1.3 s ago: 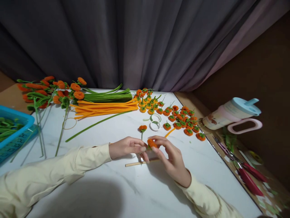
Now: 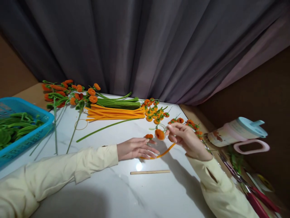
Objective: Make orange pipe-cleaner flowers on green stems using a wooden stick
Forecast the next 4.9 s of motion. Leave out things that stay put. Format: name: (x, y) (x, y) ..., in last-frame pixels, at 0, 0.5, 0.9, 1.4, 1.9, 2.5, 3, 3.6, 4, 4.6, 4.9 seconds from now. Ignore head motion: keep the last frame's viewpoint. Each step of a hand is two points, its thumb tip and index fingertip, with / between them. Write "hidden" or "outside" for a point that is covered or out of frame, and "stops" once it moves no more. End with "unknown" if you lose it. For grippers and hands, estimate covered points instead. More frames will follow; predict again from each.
orange pipe-cleaner flower with short green stem: (160, 134) (150, 147) (151, 150) (151, 153) (150, 146) stops
left hand: (149, 141)/(156, 144) (151, 144)/(149, 144) (153, 152)/(149, 144) (153, 155)/(150, 150) (151, 147)/(149, 142) (151, 148)/(149, 145) (151, 148)/(152, 141) (152, 151)/(152, 143) (152, 151)/(152, 145) (150, 147)/(153, 143) (150, 146)/(153, 143)
right hand: (169, 127)/(168, 131) (155, 149)/(153, 140) (151, 156)/(150, 144) (153, 156)/(151, 153) (155, 150)/(151, 142) (160, 151)/(151, 144) (156, 150)/(151, 142) (158, 152)/(150, 150) (159, 155)/(150, 153) (153, 152)/(153, 139) (153, 151)/(151, 152)

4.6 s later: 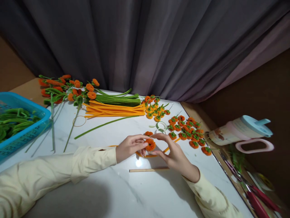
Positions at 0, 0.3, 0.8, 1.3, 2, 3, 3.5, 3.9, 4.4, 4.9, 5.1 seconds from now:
orange pipe-cleaner flower with short green stem: hidden hidden hidden hidden hidden (145, 137) (147, 130) (149, 129) (146, 129) (149, 122) (163, 116)
left hand: (150, 145)/(152, 140) (150, 144)/(153, 141) (149, 142)/(150, 142) (151, 144)/(150, 147) (152, 143)/(150, 146) (147, 133)/(149, 133) (149, 134)/(149, 124) (151, 135)/(154, 124) (148, 133)/(154, 126) (149, 133)/(152, 115) (148, 134)/(150, 119)
right hand: (153, 150)/(153, 137) (152, 149)/(151, 149) (182, 115)/(178, 117) (179, 114)/(178, 115) (184, 106)/(181, 106) (153, 135)/(152, 141) (151, 130)/(152, 135) (149, 129)/(147, 131) (148, 129)/(147, 133) (158, 124)/(156, 124) (174, 116)/(170, 117)

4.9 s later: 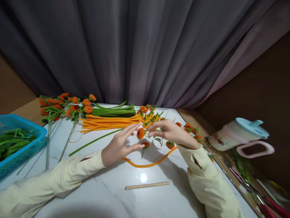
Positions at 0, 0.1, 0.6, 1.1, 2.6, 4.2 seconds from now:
orange pipe-cleaner flower with short green stem: (141, 133) (155, 126) hidden hidden hidden hidden
left hand: (141, 144)/(143, 125) (141, 145)/(143, 130) (138, 144)/(140, 144) (137, 144)/(140, 146) (138, 145)/(142, 130) (138, 129)/(142, 133)
right hand: (149, 134)/(148, 135) (166, 124)/(162, 126) (173, 118)/(174, 119) (167, 113)/(166, 116) (139, 135)/(135, 134) (143, 135)/(140, 133)

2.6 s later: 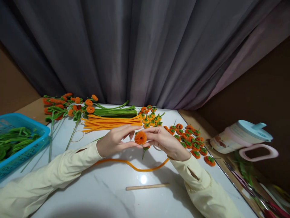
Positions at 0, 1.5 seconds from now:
left hand: (139, 145)/(143, 131) (139, 129)/(143, 134)

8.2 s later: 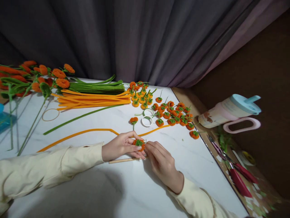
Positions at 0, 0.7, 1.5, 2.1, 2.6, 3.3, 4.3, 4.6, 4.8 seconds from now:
orange pipe-cleaner flower with short green stem: (139, 145) (139, 143) (139, 147) (138, 150) (138, 152) (140, 145) (138, 148) (141, 143) (141, 144)
left hand: (145, 148)/(141, 144) (144, 146)/(144, 140) (144, 143)/(142, 143) (144, 145)/(141, 146) (145, 148)/(141, 148) (142, 141)/(143, 141) (144, 140)/(142, 145) (143, 135)/(143, 145) (145, 139)/(142, 146)
right hand: (151, 151)/(142, 147) (147, 151)/(143, 147) (149, 153)/(140, 147) (152, 151)/(143, 149) (152, 152)/(142, 155) (151, 149)/(145, 148) (148, 152)/(141, 151) (147, 146)/(146, 145) (147, 146)/(145, 146)

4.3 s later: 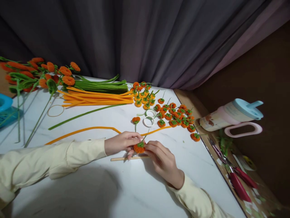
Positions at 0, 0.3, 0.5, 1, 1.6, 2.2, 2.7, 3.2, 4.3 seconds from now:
orange pipe-cleaner flower with short green stem: (140, 147) (143, 142) (143, 143) (143, 143) (143, 143) (144, 144) (144, 145) (144, 146) (143, 139)
left hand: (146, 139)/(143, 144) (146, 134)/(145, 144) (147, 138)/(144, 145) (146, 139)/(145, 144) (144, 149)/(145, 140) (144, 144)/(146, 142) (145, 144)/(146, 142) (144, 145)/(145, 138) (145, 139)/(145, 136)
right hand: (150, 151)/(143, 150) (149, 145)/(148, 145) (149, 145)/(147, 145) (155, 140)/(152, 134) (147, 149)/(146, 135) (148, 148)/(147, 138) (145, 150)/(147, 133) (147, 149)/(148, 132) (153, 144)/(151, 143)

